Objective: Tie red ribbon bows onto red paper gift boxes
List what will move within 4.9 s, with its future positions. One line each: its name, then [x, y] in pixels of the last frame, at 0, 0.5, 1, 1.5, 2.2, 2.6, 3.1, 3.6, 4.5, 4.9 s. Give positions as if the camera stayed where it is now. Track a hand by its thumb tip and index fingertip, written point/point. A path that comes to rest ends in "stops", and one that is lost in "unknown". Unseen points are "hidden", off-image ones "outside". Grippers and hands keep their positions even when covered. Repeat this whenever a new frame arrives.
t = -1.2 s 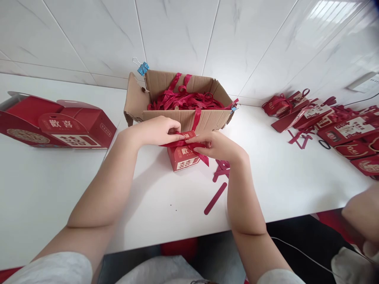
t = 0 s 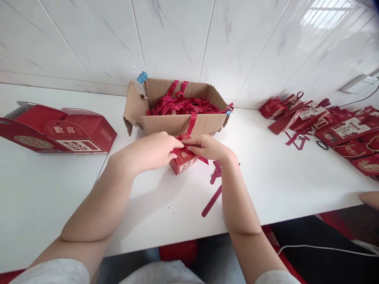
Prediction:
left hand: [175, 155]/[180, 159] [175, 157]/[174, 167] [175, 156]/[170, 162] [188, 137]/[178, 143] [184, 153]/[168, 146] [185, 151]/[171, 145] [181, 147]/[166, 145] [181, 151]/[163, 142] [183, 150]/[178, 141] [192, 142]/[183, 144]
right hand: [191, 148]/[177, 146] [189, 145]/[177, 144] [191, 150]/[181, 152] [192, 149]/[181, 149] [189, 152]/[182, 150] [189, 146]/[181, 144] [183, 143]/[188, 146] [184, 147]/[184, 149] [184, 140]/[182, 140] [189, 136]/[185, 131]

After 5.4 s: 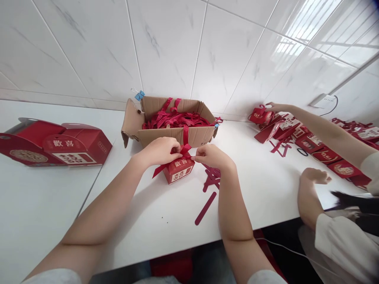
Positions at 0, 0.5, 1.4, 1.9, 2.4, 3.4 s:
red satin ribbon: [184, 153] [184, 154] [177, 157] [178, 157] [181, 157] [180, 155]
left hand: [182, 155]/[176, 157] [181, 156]/[176, 158] [164, 173]/[153, 170] [175, 183]/[158, 187] [176, 157]/[177, 151] [179, 157]/[174, 156]
right hand: [192, 160]/[201, 163] [194, 173]/[201, 171] [178, 156]/[180, 158] [180, 154]/[182, 157] [186, 142]/[185, 146] [182, 155]/[183, 156]

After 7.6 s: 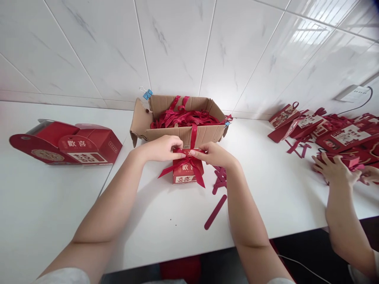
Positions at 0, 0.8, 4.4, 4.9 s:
red gift box with square cream label: [185, 170] [186, 170] [289, 149] [289, 149]
red satin ribbon: [187, 159] [187, 159] [301, 141] [301, 141]
red gift box with round gold emblem: [45, 144] [45, 144] [45, 144] [31, 142]
left hand: [186, 155]/[178, 155] [183, 157]/[176, 158] [36, 150]/[31, 150] [36, 141]/outside
right hand: [189, 154]/[203, 162] [185, 161]/[202, 162] unknown

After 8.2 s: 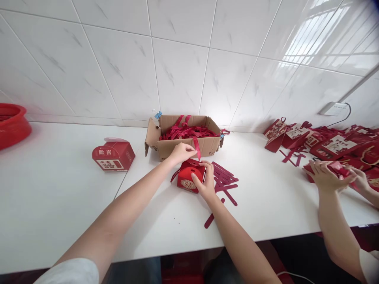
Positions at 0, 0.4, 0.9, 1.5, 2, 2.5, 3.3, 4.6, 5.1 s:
red satin ribbon: [197, 148] [193, 145] [177, 172] [146, 222] [154, 214] [156, 211] [159, 205] [171, 184] [181, 168]
left hand: [198, 151]/[195, 155] [189, 142]/[196, 140] unknown
right hand: [192, 174]/[198, 165] [193, 175]/[198, 166] [192, 174]/[198, 167] [200, 173]/[200, 168] [196, 174]/[199, 166] [196, 174]/[199, 166] [195, 174]/[198, 166] [192, 142]/[191, 149] [201, 173]/[203, 151]

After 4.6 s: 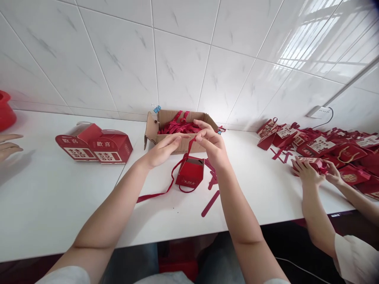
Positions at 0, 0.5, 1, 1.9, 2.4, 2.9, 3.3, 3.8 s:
red satin ribbon: [173, 175] [185, 159] [189, 153] [192, 153] [195, 155] [200, 154] [204, 152] [218, 156]
left hand: [183, 136]/[191, 138] [203, 146]/[199, 150] [198, 154]/[195, 152] [199, 153]/[197, 150] [202, 155]/[199, 152] [198, 165]/[199, 155] [199, 167]/[203, 155] [200, 171]/[202, 153]
right hand: [196, 135]/[194, 142] [202, 165]/[204, 145] [195, 173]/[198, 154] [196, 173]/[199, 154] [207, 157]/[206, 167] [211, 155]/[212, 163] [214, 157]/[215, 163] [238, 149]/[236, 158]

